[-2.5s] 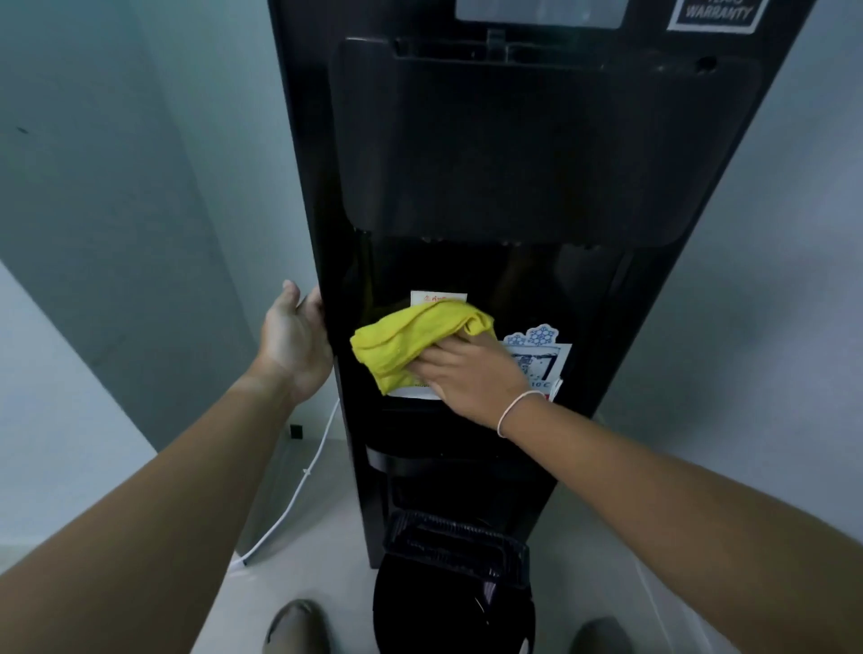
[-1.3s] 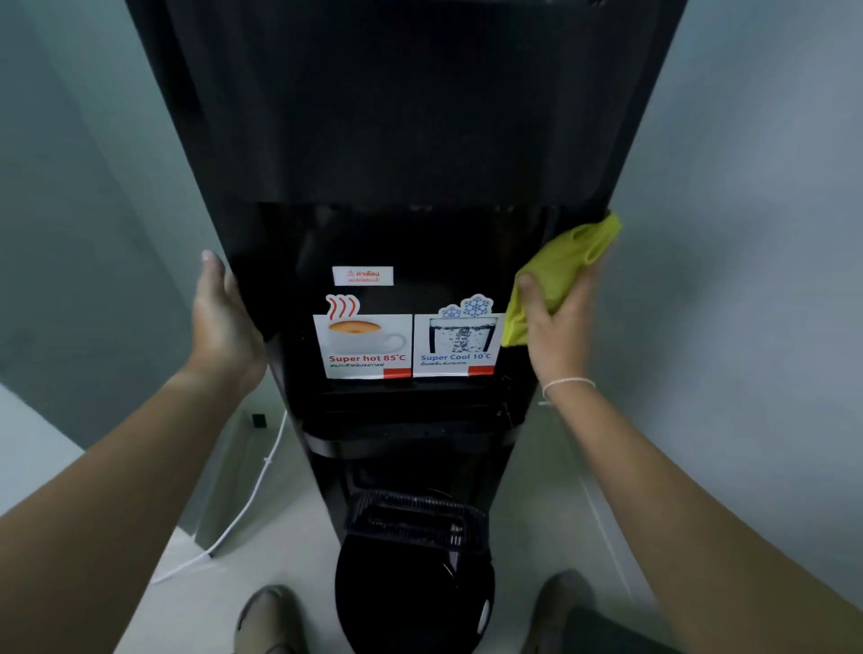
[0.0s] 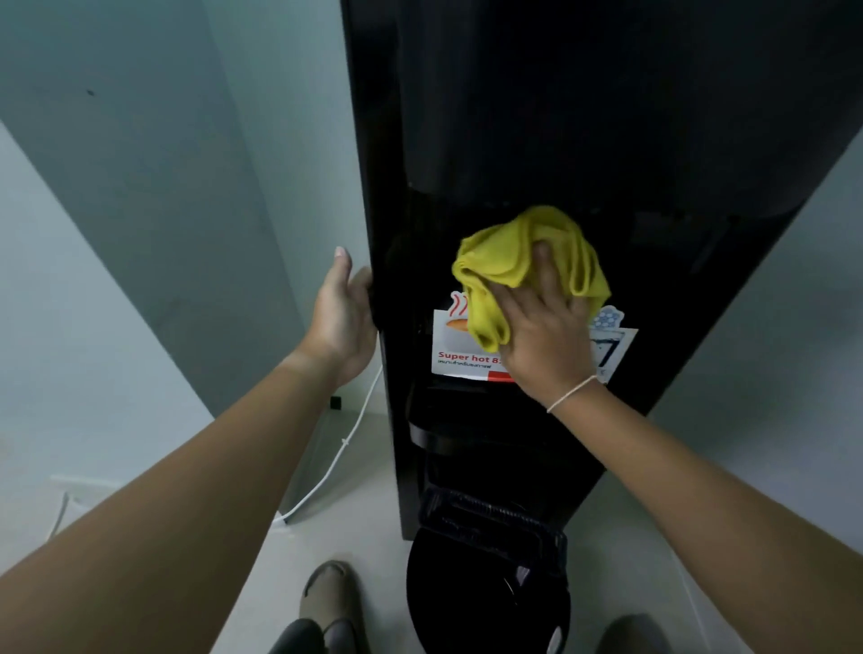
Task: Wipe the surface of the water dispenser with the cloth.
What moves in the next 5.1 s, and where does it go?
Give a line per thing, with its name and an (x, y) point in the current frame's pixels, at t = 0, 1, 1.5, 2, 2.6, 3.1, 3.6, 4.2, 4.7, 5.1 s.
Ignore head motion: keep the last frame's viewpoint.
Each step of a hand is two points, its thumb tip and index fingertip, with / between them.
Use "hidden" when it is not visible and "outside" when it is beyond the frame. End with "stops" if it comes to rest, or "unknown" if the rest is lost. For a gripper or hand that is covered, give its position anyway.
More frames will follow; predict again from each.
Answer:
yellow cloth: (526, 264) (412, 224) (603, 242) (401, 212) (577, 246) (679, 283) (492, 394) (438, 370) (573, 329) (651, 384)
left hand: (352, 249)/(413, 258) (343, 252)/(406, 252) (346, 249)/(414, 261) (346, 250)/(405, 248) (344, 254)/(423, 266) (349, 257)/(417, 266) (341, 261)/(409, 268) (343, 266)/(405, 271) (333, 261)/(413, 279) (333, 267)/(412, 282)
right hand: (488, 314)/(481, 266) (441, 278)/(388, 212) (590, 284)/(579, 213) (416, 266)/(374, 192) (570, 294)/(550, 223) (652, 320)/(658, 264) (506, 423)/(470, 387) (443, 404)/(413, 362) (595, 382)/(553, 320) (619, 379)/(635, 373)

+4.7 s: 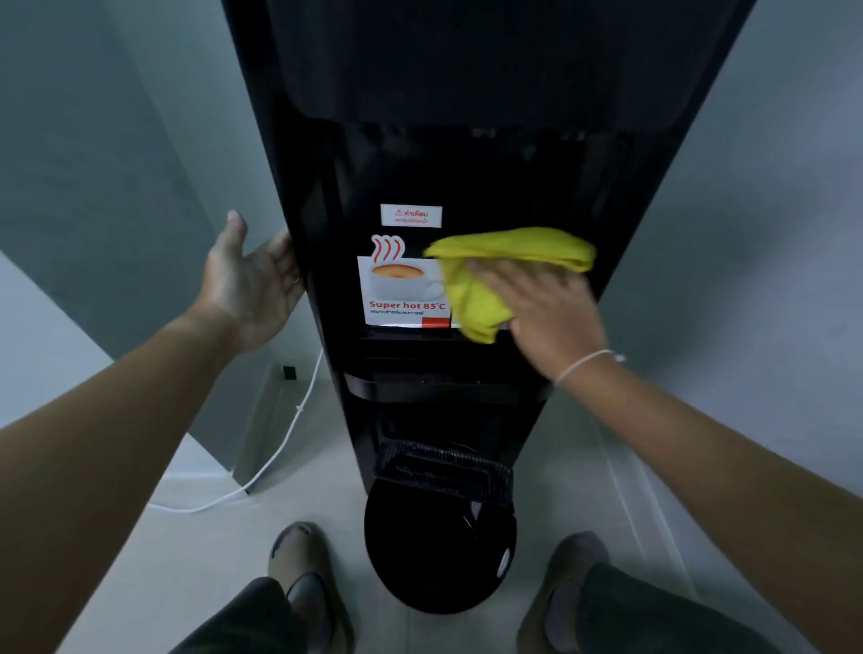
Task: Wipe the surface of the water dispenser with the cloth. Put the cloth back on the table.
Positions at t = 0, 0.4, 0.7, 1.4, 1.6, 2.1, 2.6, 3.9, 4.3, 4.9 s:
yellow cloth: (499, 270) (575, 318) (618, 254) (628, 236) (590, 373) (509, 561) (462, 578) (458, 603) stops
black slotted drip tray grille: (445, 471) (445, 471) (445, 471) (445, 471) (445, 471) (445, 471) (445, 471) (445, 471) (444, 470) (427, 465)
left hand: (241, 210)/(330, 225) (242, 216)/(326, 226) (248, 218)/(329, 234) (263, 216)/(319, 234) (265, 241)/(311, 257) (424, 547)/(425, 512) (441, 576)/(456, 563) (403, 533)/(396, 518) (376, 467)/(367, 454) (377, 455)/(381, 445)
right hand: (521, 319)/(477, 261) (543, 314)/(560, 309) (594, 256)/(596, 248) (621, 244)/(607, 247) (593, 372)/(584, 380) (538, 530)/(496, 530) (512, 508)/(481, 544) (516, 505)/(523, 490) (505, 488)/(514, 491) (513, 492)/(520, 454)

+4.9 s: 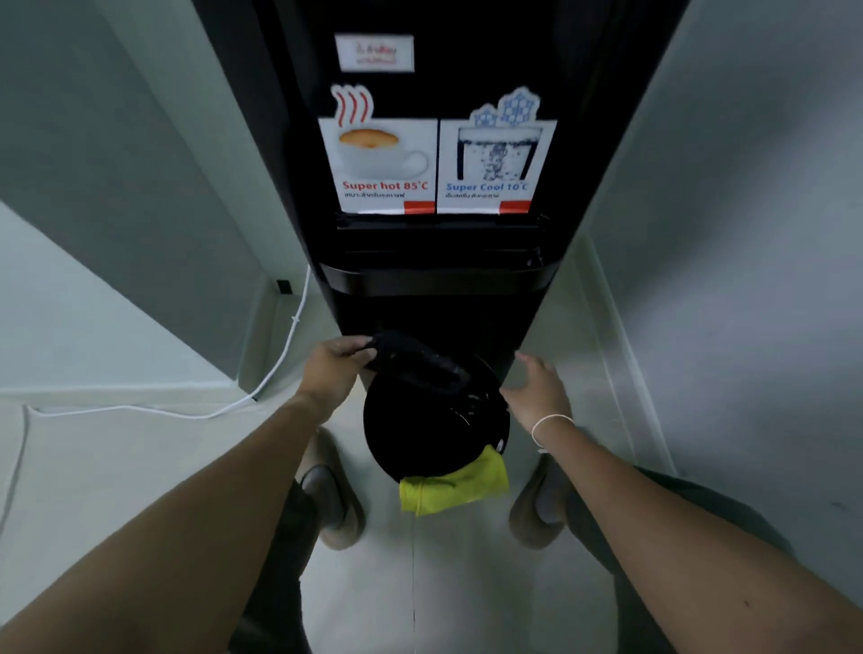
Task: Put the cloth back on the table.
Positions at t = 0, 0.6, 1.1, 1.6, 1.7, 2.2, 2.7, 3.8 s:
black slotted drip tray grille: (419, 363) (477, 349) (468, 221) (450, 226) (444, 229) (439, 242) stops
left hand: (368, 354)/(372, 345) (413, 327)/(398, 256) (346, 267)/(325, 236) (338, 239)/(330, 229) (337, 235)/(328, 225) (324, 241)/(325, 246) (336, 250)/(325, 251) (333, 238)/(333, 261)
right hand: (505, 386)/(514, 351) (492, 323)/(493, 316) (576, 195)/(582, 193) (548, 217)/(551, 218) (538, 217)/(543, 227) (524, 230)/(551, 219) (528, 231)/(542, 222) (579, 272)/(558, 291)

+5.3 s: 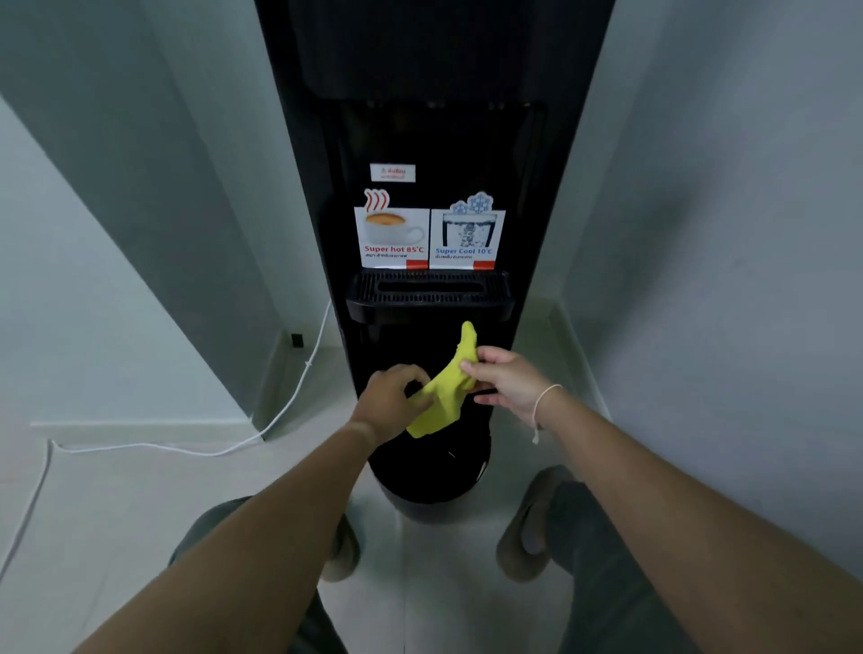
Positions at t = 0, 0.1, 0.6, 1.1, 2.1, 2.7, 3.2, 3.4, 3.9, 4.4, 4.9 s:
yellow cloth: (446, 387) (443, 381) (405, 339) (395, 314) (352, 335) (436, 334) (504, 327) (446, 346) (263, 319) (78, 248) outside
left hand: (433, 398)/(432, 392) (428, 386)/(425, 386) (385, 313)/(377, 310) (378, 291)/(369, 293) (334, 315)/(327, 315) (405, 323)/(395, 327) (476, 316)/(474, 329) (413, 321)/(409, 331) (240, 309)/(240, 317) (61, 282)/(68, 277) outside
right hand: (457, 364)/(453, 361) (464, 351)/(469, 349) (451, 312)/(467, 319) (432, 303)/(425, 297) (390, 323)/(383, 315) (482, 352)/(455, 339) (532, 336)/(519, 311) (475, 346)/(467, 346) (315, 294)/(282, 272) (86, 252)/(73, 233) outside

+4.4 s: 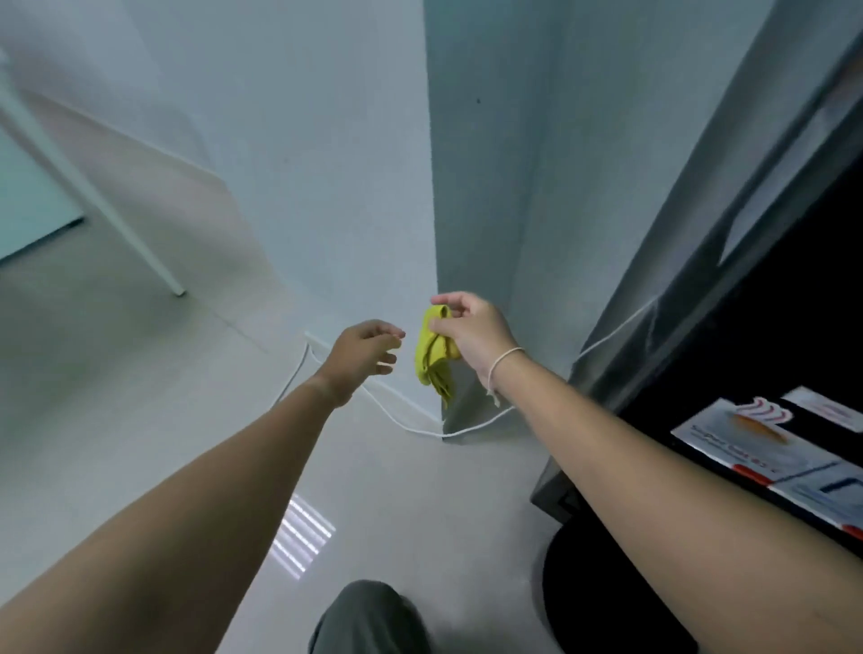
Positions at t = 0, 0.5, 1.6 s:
yellow cloth: (436, 351) outside outside
left hand: (398, 339)/(406, 340) outside outside
right hand: (429, 326)/(425, 302) (15, 103)/outside outside

